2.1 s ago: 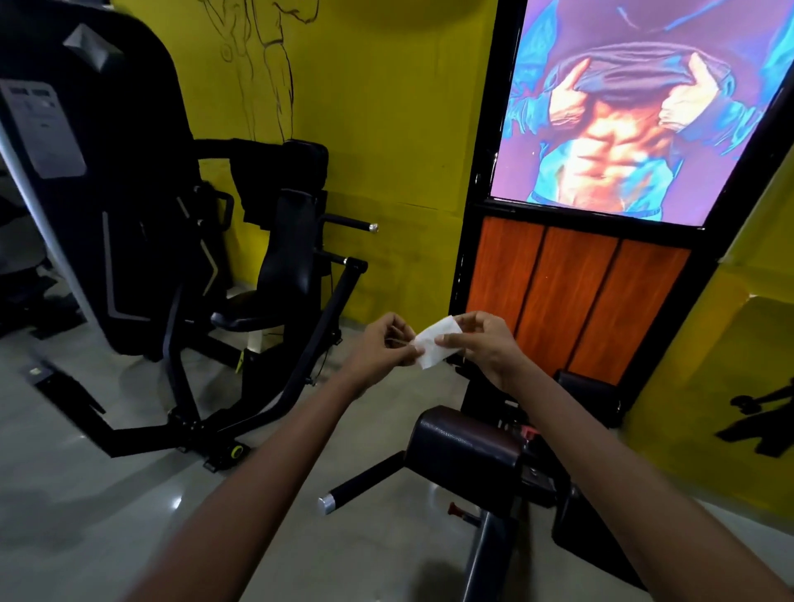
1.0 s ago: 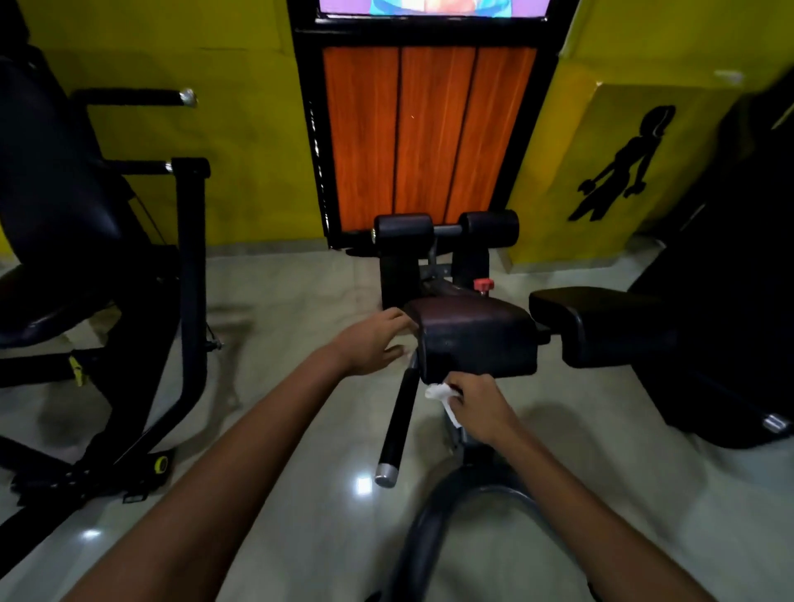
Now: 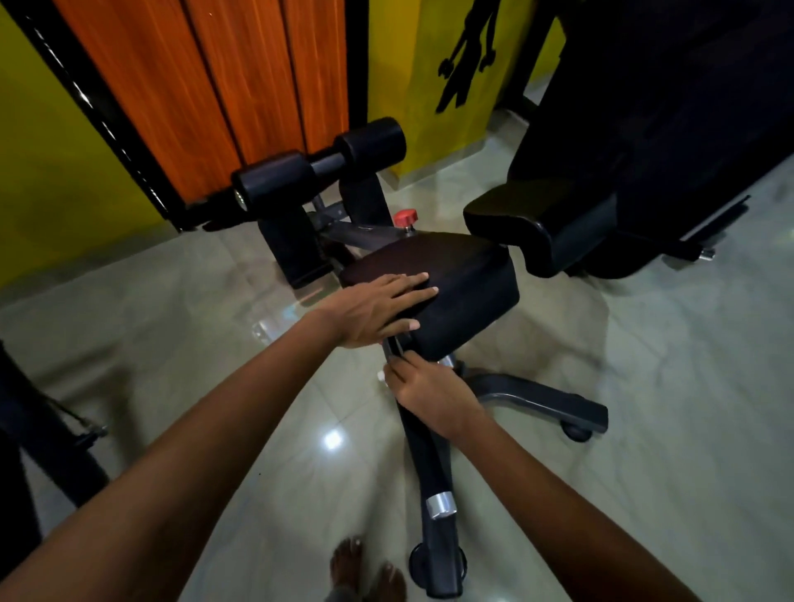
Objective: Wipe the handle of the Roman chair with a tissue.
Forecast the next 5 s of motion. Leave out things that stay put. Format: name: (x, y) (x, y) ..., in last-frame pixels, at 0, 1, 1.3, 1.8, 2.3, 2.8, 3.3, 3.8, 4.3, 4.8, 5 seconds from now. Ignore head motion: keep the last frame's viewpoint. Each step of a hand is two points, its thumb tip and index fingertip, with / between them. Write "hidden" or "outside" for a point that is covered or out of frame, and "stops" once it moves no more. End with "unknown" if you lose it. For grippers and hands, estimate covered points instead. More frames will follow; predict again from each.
white tissue: (382, 375) (393, 402) (403, 434) (420, 487) (394, 407) (385, 373) (401, 430) (417, 462) (398, 369) (410, 386) (415, 402)
right hand: (413, 396)/(399, 378) (419, 420)/(405, 409) (429, 464)/(413, 442) (450, 512)/(425, 491) (421, 433)/(405, 414) (403, 380)/(395, 377) (429, 454)/(414, 432) (437, 479)/(420, 453) (412, 385)/(404, 367) (423, 399)/(421, 392) (429, 414)/(427, 407)

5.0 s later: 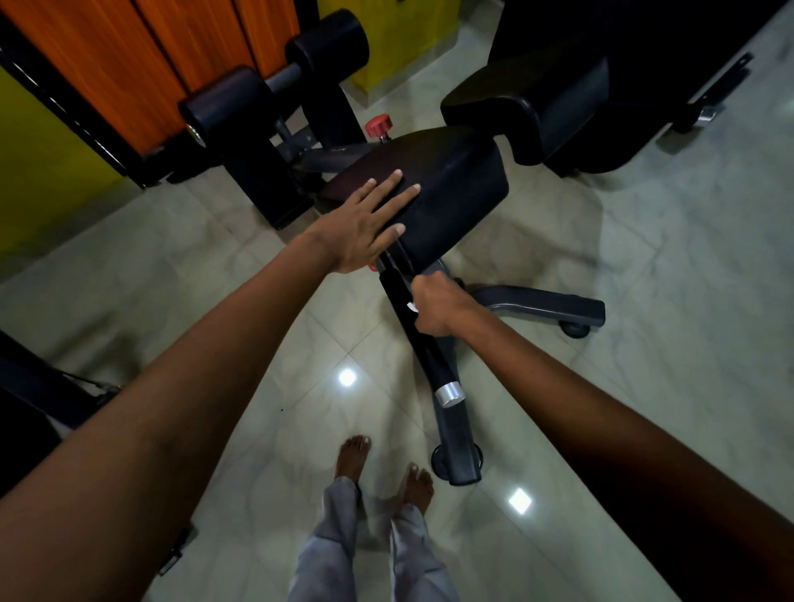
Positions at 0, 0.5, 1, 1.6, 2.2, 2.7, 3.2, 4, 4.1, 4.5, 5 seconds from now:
white tissue: (413, 307) (421, 291) (390, 287) hidden hidden hidden hidden hidden hidden hidden hidden
right hand: (429, 315)/(425, 310) (425, 302)/(431, 302) (399, 286)/(402, 287) (401, 293)/(397, 287) (436, 331)/(439, 318) (395, 300)/(389, 299) (417, 343)/(409, 340) (398, 320)/(391, 319) (391, 298)/(384, 300) (407, 329)/(398, 333) (436, 380)/(426, 385)

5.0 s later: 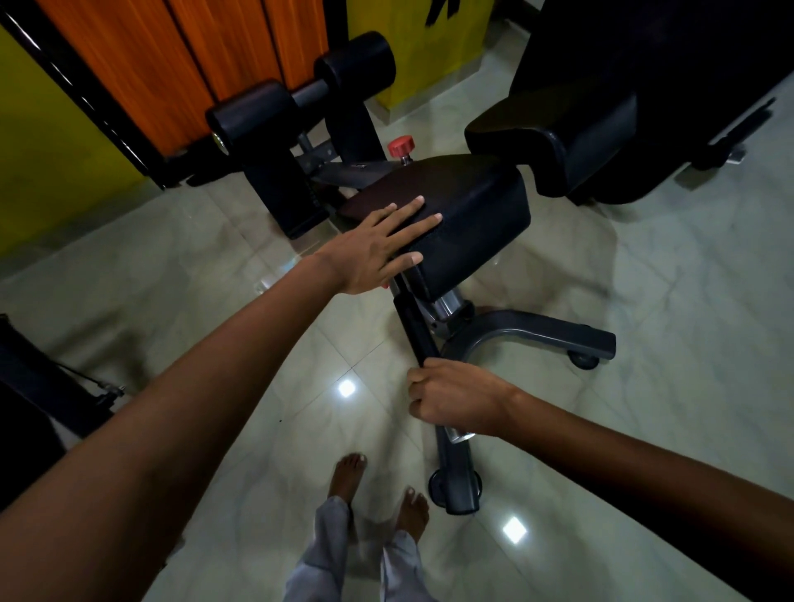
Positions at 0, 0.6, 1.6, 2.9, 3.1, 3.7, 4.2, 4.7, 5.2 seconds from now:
white tissue: hidden (475, 237) outside outside outside outside outside outside outside
left hand: (418, 255)/(434, 212) (354, 220)/(351, 184) outside outside outside outside outside outside outside
right hand: (445, 412)/(434, 416) (489, 224)/(464, 222) outside outside outside outside outside outside outside

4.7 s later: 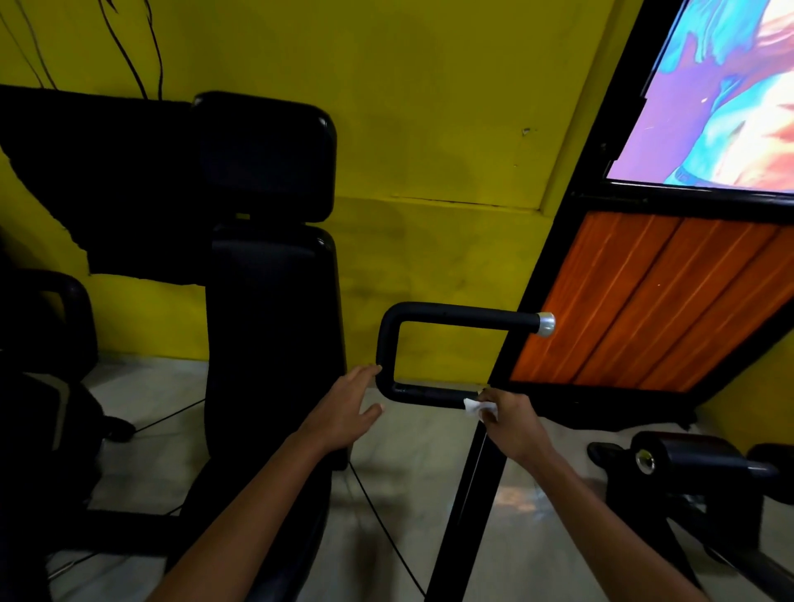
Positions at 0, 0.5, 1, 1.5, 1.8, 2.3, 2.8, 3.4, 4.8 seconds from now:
white tissue: (479, 407) (467, 393) (475, 381) (459, 390) (460, 390) (440, 389) (419, 388) (466, 376) (466, 393)
left hand: (386, 398)/(380, 357) (394, 371)/(384, 312) (434, 329)/(436, 281) (434, 320)/(440, 294) (419, 318)/(432, 289) (414, 319)/(427, 290) stops
right hand: (487, 407)/(479, 411) (473, 393)/(465, 383) (484, 393)/(478, 379) (473, 408)/(465, 393) (472, 413)/(467, 400) (401, 426)/(398, 408) (438, 425)/(431, 406) (482, 392)/(475, 385) (468, 406)/(470, 396)

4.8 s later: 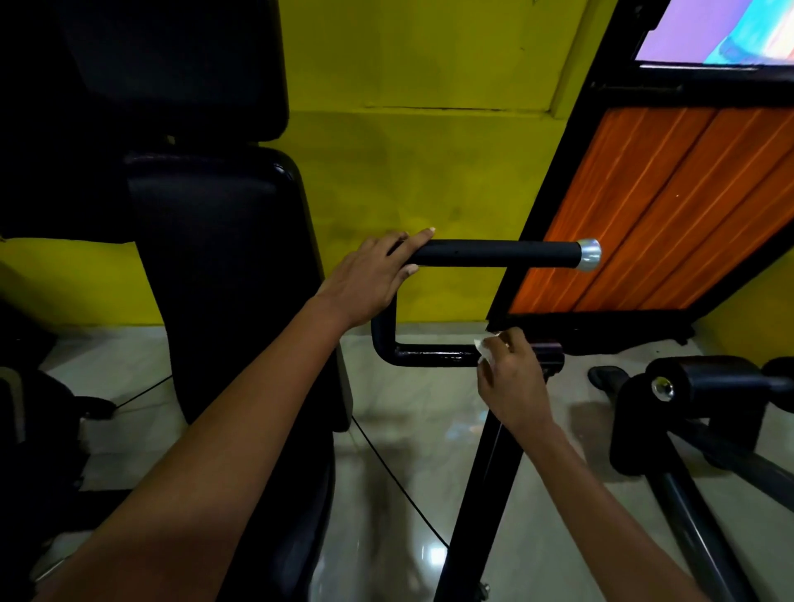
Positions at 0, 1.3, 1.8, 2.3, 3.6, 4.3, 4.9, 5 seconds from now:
white tissue: (484, 349) (490, 357) (490, 275) (396, 247) (411, 248) (436, 246) (565, 250) (562, 250)
left hand: (415, 263)/(428, 226) (413, 265)/(427, 225) (399, 307)/(381, 252) (394, 318)/(375, 263) (432, 375)/(421, 337) stops
right hand: (488, 365)/(489, 352) (494, 373)/(491, 364) (487, 283)/(490, 277) (413, 265)/(400, 248) (429, 253)/(407, 232) (457, 257)/(445, 237) (585, 258)/(568, 234) (581, 260)/(564, 239)

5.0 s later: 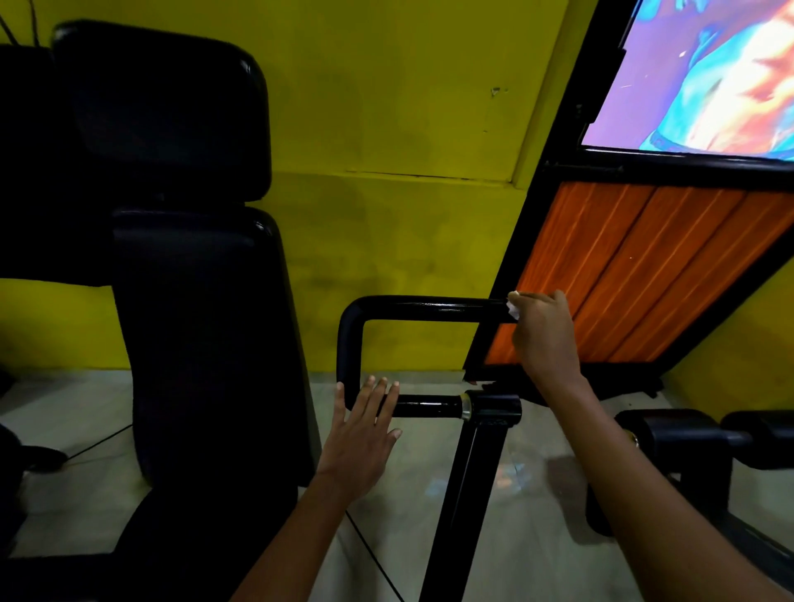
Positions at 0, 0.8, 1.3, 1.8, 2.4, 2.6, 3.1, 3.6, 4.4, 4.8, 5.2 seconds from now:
white tissue: (514, 307) (369, 293) hidden hidden hidden (373, 300) (462, 324) (520, 321) (380, 315) (356, 321) (337, 351)
left hand: (395, 429)/(386, 389) (385, 438)/(385, 390) (369, 444)/(378, 395) (361, 441)/(365, 392) (358, 443)/(364, 393) (359, 446)/(362, 396) (356, 451)/(361, 399) (358, 450)/(360, 398) (325, 383)/(324, 327) (272, 299)/(260, 252) (258, 303)/(243, 251)
right hand: (530, 317)/(515, 297) (383, 296)/(364, 291) (459, 296)/(440, 293) (480, 298)/(474, 300) (368, 299)/(357, 294) (387, 320)/(376, 305) (474, 337)/(465, 318) (520, 333)/(517, 318) (389, 321)/(386, 310) (365, 323)/(358, 302) (335, 339)/(340, 329)

